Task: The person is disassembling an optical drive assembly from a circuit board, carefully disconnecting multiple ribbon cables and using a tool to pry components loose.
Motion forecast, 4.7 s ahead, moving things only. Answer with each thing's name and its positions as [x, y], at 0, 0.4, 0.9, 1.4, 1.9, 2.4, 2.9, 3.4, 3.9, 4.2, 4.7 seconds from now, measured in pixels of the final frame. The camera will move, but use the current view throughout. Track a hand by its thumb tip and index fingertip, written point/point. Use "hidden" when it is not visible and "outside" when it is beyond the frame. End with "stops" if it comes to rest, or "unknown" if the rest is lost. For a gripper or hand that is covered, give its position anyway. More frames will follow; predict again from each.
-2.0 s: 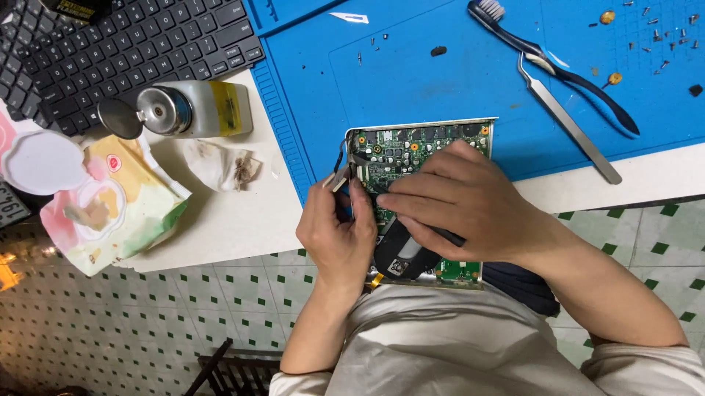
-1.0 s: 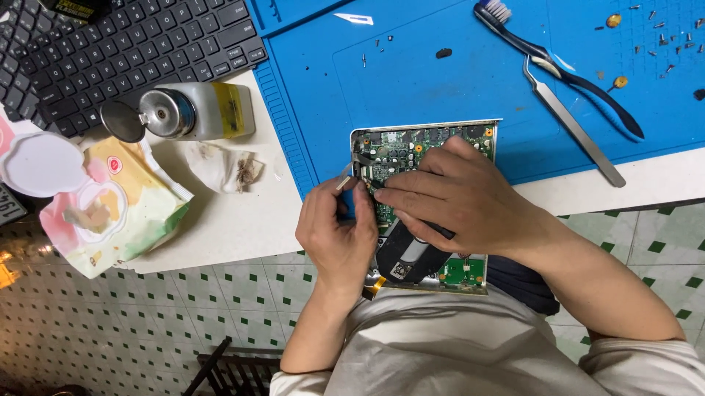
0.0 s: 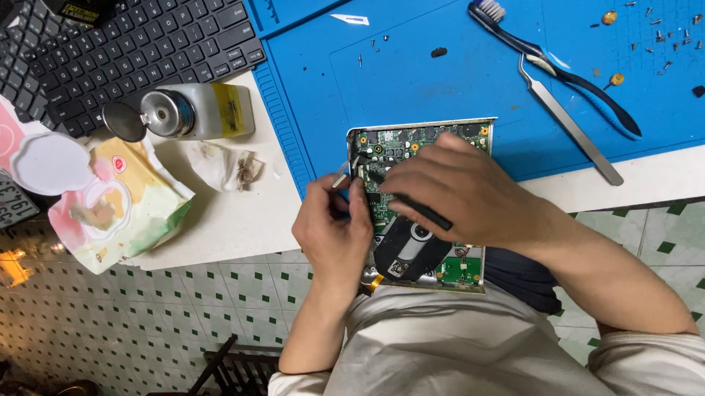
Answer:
black-handled pry tool: [419, 209] [412, 198] [407, 197] [408, 197] [407, 195] [415, 188] [429, 176] [435, 168] [440, 169] [432, 178] [377, 224]
gray ribbon cable with blue tab: [344, 174] [344, 173] [342, 171] [343, 171] [343, 171] [343, 171] [343, 171] [346, 167] [341, 159] [346, 173] [342, 185]
thin dark flex cable: hidden hidden hidden hidden hidden hidden hidden hidden [322, 139] [322, 161] [317, 195]
left hand: [356, 183]/[345, 185] [355, 186]/[353, 186] [358, 191]/[356, 193] [382, 211]/[358, 183] [384, 210]/[360, 180] [387, 209]/[361, 181] [392, 206]/[367, 176] [363, 171]/[346, 158] [346, 174]/[348, 177] [341, 200]/[335, 193] [317, 252]/[331, 238]
right hand: [390, 209]/[380, 191] [383, 200]/[379, 185] [380, 197]/[375, 183] [382, 196]/[376, 183] [382, 194]/[379, 183] [387, 191]/[385, 181] [399, 184]/[395, 170] [404, 173]/[402, 161] [409, 176]/[402, 166] [414, 188]/[394, 194] [369, 220]/[345, 235]

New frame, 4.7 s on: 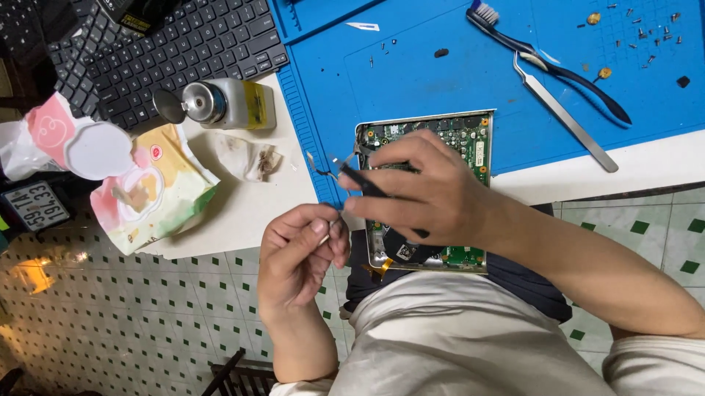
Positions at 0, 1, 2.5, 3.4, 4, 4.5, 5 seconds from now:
black-handled pry tool: [377, 195] [399, 224] [467, 148] [470, 148] [466, 149] stops
thin dark flex cable: [326, 176] [316, 237] hidden hidden hidden hidden hidden
left hand: [324, 228]/[337, 215] [290, 232]/[300, 226] [358, 175]/[350, 186] [364, 163]/[352, 157] [364, 165]/[354, 157] [363, 165]/[355, 159] [372, 163]/[370, 160]
right hand: [370, 192]/[348, 203] [359, 231]/[350, 215] [446, 161]/[434, 154] [450, 159]/[437, 153] [447, 158]/[435, 153] [440, 156]/[433, 151] [440, 155]/[431, 147]

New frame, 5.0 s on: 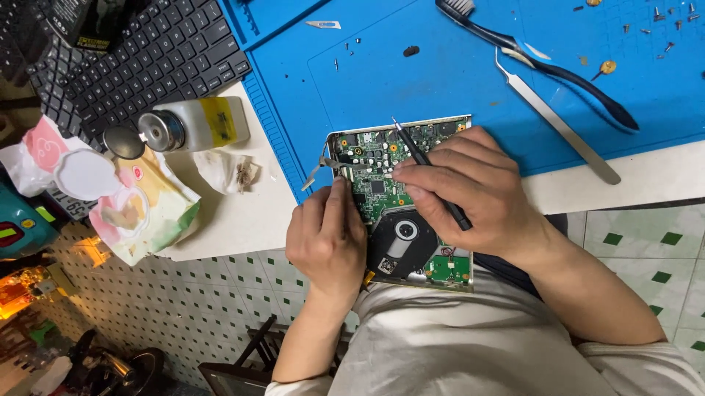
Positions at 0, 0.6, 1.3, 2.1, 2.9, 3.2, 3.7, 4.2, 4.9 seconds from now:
black-handled pry tool: [430, 173] [427, 171] [428, 170] [430, 168] [429, 169] [430, 169] [428, 169] [398, 223] [340, 194]
open chassis with circuit board and optical drive: [403, 204] [403, 201] [400, 200] [387, 209] [391, 207] [394, 205] [396, 203] [387, 205] [384, 210]
left hand: [344, 183]/[341, 180] [341, 191]/[343, 180] [354, 208]/[342, 179] [339, 206]/[334, 192] [330, 215]/[336, 180] [332, 212]/[336, 177] [355, 200]/[341, 178] [352, 209]/[343, 181] [342, 212]/[343, 190]
right hand: [405, 183]/[396, 174] [403, 179]/[395, 173] [404, 180]/[394, 172] [408, 180]/[397, 171] [407, 180]/[397, 173] [407, 180]/[398, 173] [404, 178]/[396, 172] [386, 196]/[380, 204] [352, 166]/[361, 175]

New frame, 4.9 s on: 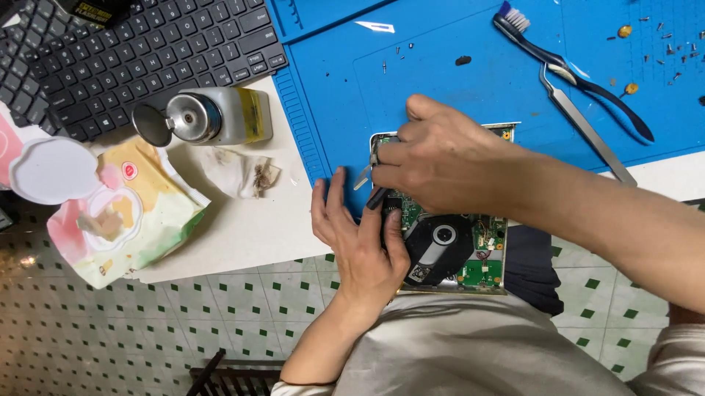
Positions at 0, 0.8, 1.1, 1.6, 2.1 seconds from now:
black-handled pry tool: [378, 196] [379, 202] [495, 194] [488, 186] [498, 147]
left hand: [388, 213]/[385, 191] [386, 215]/[381, 204] [391, 211]/[389, 188] [387, 205]/[387, 185] [378, 197]/[376, 184]
right hand: [393, 167]/[402, 177] [401, 176]/[392, 180] [486, 165]/[453, 147] [499, 163]/[488, 147] [520, 137]/[496, 124]

